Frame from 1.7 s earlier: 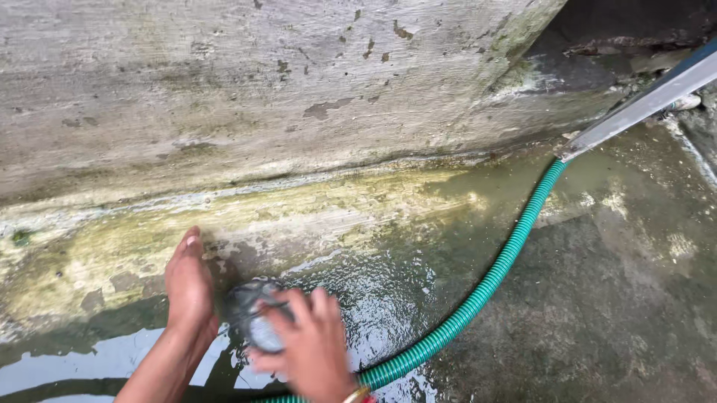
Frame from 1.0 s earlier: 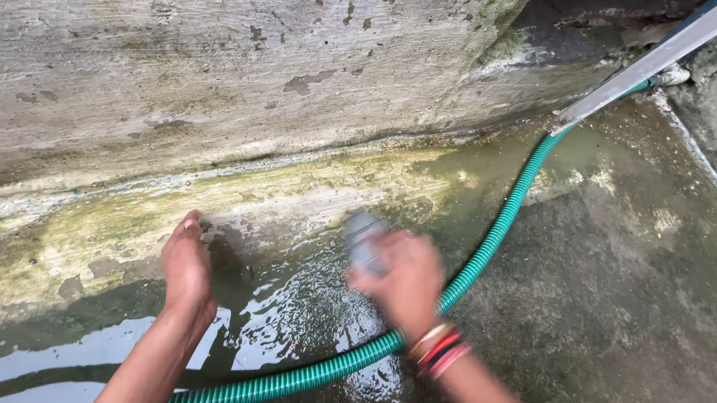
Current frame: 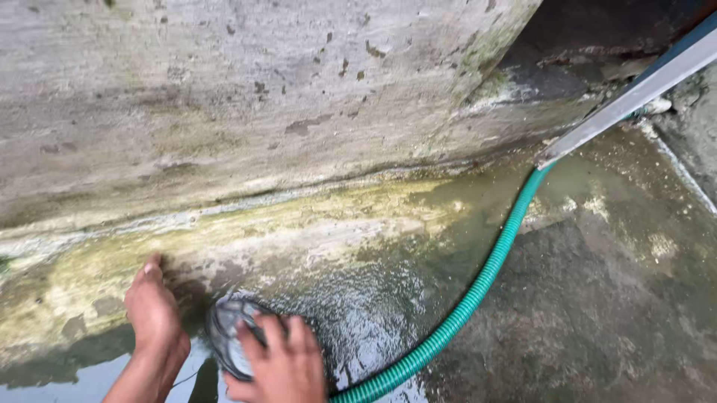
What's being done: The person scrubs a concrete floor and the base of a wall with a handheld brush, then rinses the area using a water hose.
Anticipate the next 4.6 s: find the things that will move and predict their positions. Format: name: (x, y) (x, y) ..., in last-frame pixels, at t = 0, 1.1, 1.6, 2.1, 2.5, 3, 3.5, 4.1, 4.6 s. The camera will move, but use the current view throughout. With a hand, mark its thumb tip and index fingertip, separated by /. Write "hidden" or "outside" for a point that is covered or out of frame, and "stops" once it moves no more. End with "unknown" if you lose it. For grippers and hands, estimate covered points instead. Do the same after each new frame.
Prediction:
grey oval scrub brush: (239, 336) (312, 342) (307, 325) (291, 335) (304, 308) (377, 294) (450, 237) (351, 287) (379, 256)
left hand: (151, 264)/(161, 248) (153, 256)/(157, 238) (167, 251)/(172, 234) (167, 259)/(171, 241) (182, 252)/(187, 234) (194, 243)/(198, 227) (191, 247)/(196, 231) (218, 251)/(230, 236) (190, 261)/(206, 247)
right hand: (257, 366)/(270, 312) (327, 366)/(333, 315) (315, 350)/(332, 303) (302, 361)/(321, 312) (304, 339)/(329, 297) (361, 314)/(392, 282) (409, 266)/(454, 254) (341, 314)/(371, 285) (357, 287)/(395, 262)

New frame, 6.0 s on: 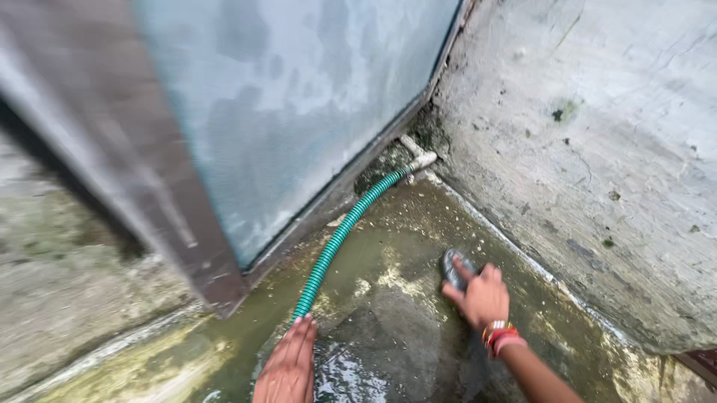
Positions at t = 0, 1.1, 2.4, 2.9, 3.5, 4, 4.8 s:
grey oval scrub brush: (458, 272) (391, 259) outside (531, 343) (465, 345) (398, 263) (441, 270)
left hand: (301, 358)/(307, 322) (289, 335)/(304, 292) outside/(516, 368) (451, 338)/(448, 310) (385, 322)/(381, 291) (315, 300)/(301, 279) (300, 298)/(298, 272)
right hand: (431, 298)/(452, 273) (375, 282)/(395, 262) outside (513, 366)/(531, 335) (460, 372)/(463, 333) (387, 280)/(400, 257) (426, 289)/(431, 262)

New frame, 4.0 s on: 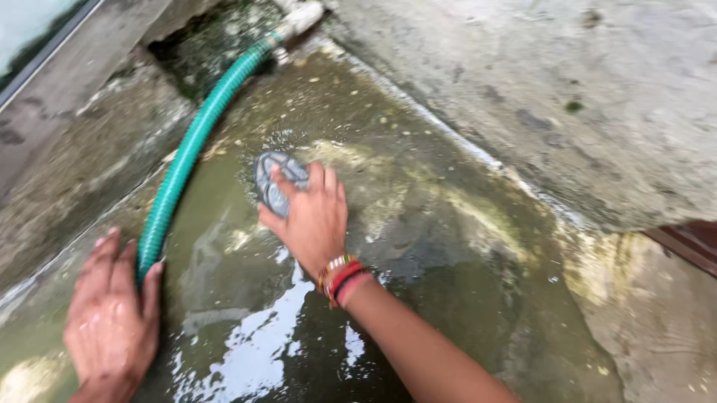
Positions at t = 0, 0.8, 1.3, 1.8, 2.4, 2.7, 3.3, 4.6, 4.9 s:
grey oval scrub brush: (281, 187) (345, 185) (374, 249) (387, 319) (493, 232) (524, 228) (523, 225) (449, 201) (412, 348)
left hand: (158, 266)/(128, 242) (117, 277)/(104, 238) (177, 276)/(172, 230) (290, 256)/(284, 215) (349, 265)/(345, 230) (369, 275)/(364, 234) (345, 216)/(334, 185) (444, 221)/(465, 186) (408, 347)/(415, 304)
right hand: (267, 214)/(282, 177) (327, 215)/(331, 175) (355, 275)/(364, 229) (380, 336)/(387, 293) (469, 248)/(496, 229) (492, 235)/(531, 232) (483, 230)/(520, 224) (440, 234)/(447, 205) (412, 371)/(412, 331)

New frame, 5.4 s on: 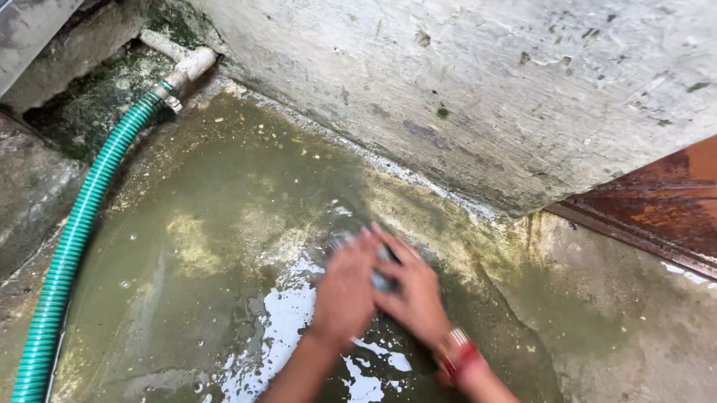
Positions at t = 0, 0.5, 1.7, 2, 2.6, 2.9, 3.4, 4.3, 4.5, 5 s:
grey oval scrub brush: (367, 262) (316, 220) (459, 243) (529, 379) (474, 303) (479, 372) (459, 390) (464, 351) (465, 251) (454, 282)
left hand: (359, 283)/(365, 242) (309, 231)/(325, 193) (440, 255)/(464, 236) (512, 379)/(525, 353) (456, 320)/(474, 297) (450, 380)/(476, 347) (438, 401)/(454, 362) (439, 353)/(456, 327) (442, 268)/(463, 249) (426, 290)/(448, 269)
right hand: (367, 297)/(360, 264) (316, 251)/(316, 223) (452, 268)/(460, 244) (508, 389)/(516, 362) (463, 325)/(470, 294) (469, 389)/(476, 361) outside/(452, 377) (453, 368)/(457, 341) (451, 278)/(455, 255) (436, 305)/(441, 284)

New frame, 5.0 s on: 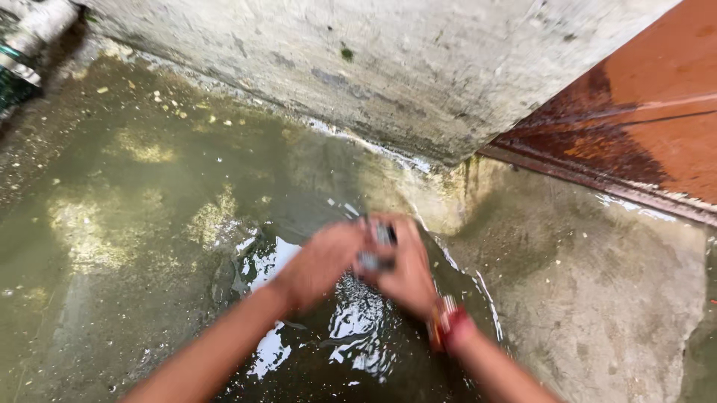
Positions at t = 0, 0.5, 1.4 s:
grey oval scrub brush: (375, 246) (339, 338) (307, 189)
left hand: (349, 258)/(369, 234) (313, 350)/(332, 313) (282, 213)/(296, 187)
right hand: (359, 271)/(364, 250) (325, 357)/(331, 334) (290, 228)/(294, 205)

